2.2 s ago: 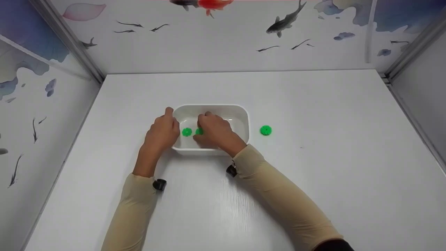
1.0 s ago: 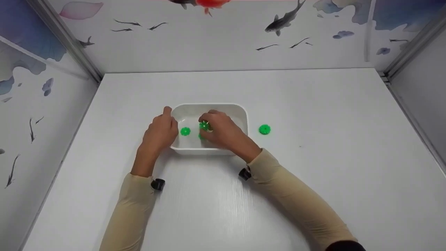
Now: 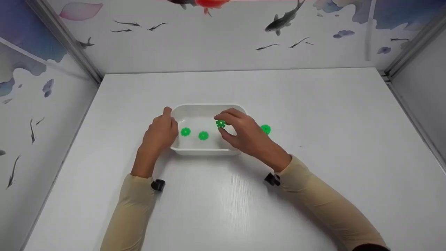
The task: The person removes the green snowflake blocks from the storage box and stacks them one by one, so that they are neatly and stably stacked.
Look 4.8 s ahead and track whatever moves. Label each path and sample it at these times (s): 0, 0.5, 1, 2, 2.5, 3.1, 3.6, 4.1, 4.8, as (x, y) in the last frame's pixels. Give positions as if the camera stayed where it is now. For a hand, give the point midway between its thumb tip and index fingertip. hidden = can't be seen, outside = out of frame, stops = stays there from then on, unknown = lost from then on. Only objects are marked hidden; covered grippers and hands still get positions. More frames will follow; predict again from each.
green snowflake block: (221, 123) (239, 123) (257, 124) (266, 128) stops
right hand: (221, 126) (239, 126) (257, 127) (267, 131) (265, 132) (261, 132) (262, 132) (262, 131) (262, 115)

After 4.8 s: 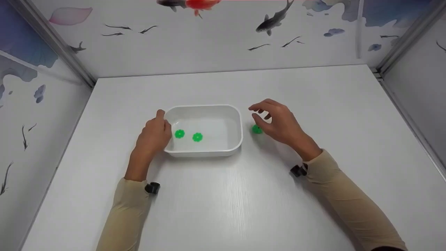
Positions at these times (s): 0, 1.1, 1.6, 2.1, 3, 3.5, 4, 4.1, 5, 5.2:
green snowflake block: (197, 137) (197, 137) (197, 137) (197, 137) (198, 137) (201, 136) (199, 132) (199, 132) (196, 126) (194, 126)
right hand: (254, 115) (228, 117) (208, 126) (200, 132) (202, 139) (205, 138) (201, 134) (201, 133) (196, 128) (194, 130)

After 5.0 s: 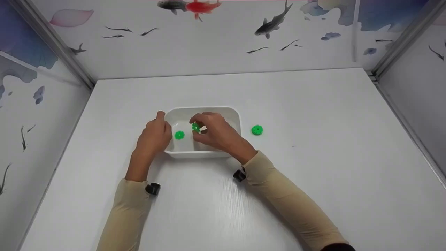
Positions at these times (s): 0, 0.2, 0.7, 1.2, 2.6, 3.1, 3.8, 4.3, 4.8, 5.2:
green snowflake block: (196, 127) (194, 127) (205, 126) (229, 117) (259, 126) stops
right hand: (196, 130) (194, 131) (205, 129) (229, 122) (258, 128) (257, 130) (254, 134) (255, 133) (252, 133) (248, 117)

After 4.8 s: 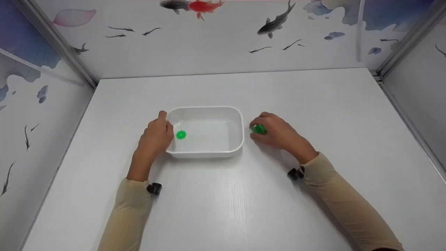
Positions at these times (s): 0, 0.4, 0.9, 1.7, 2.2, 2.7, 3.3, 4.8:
right hand: (254, 133) (250, 117) (230, 117) (199, 122) (188, 132) (183, 134) (184, 134) (189, 132)

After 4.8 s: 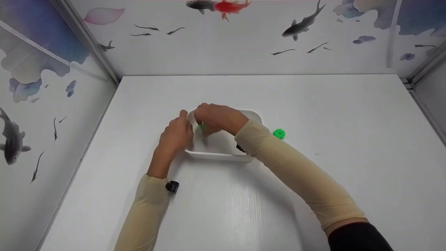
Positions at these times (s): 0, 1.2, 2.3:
green snowflake block: (203, 127) (237, 118) (278, 127)
right hand: (208, 133) (239, 125) (278, 131)

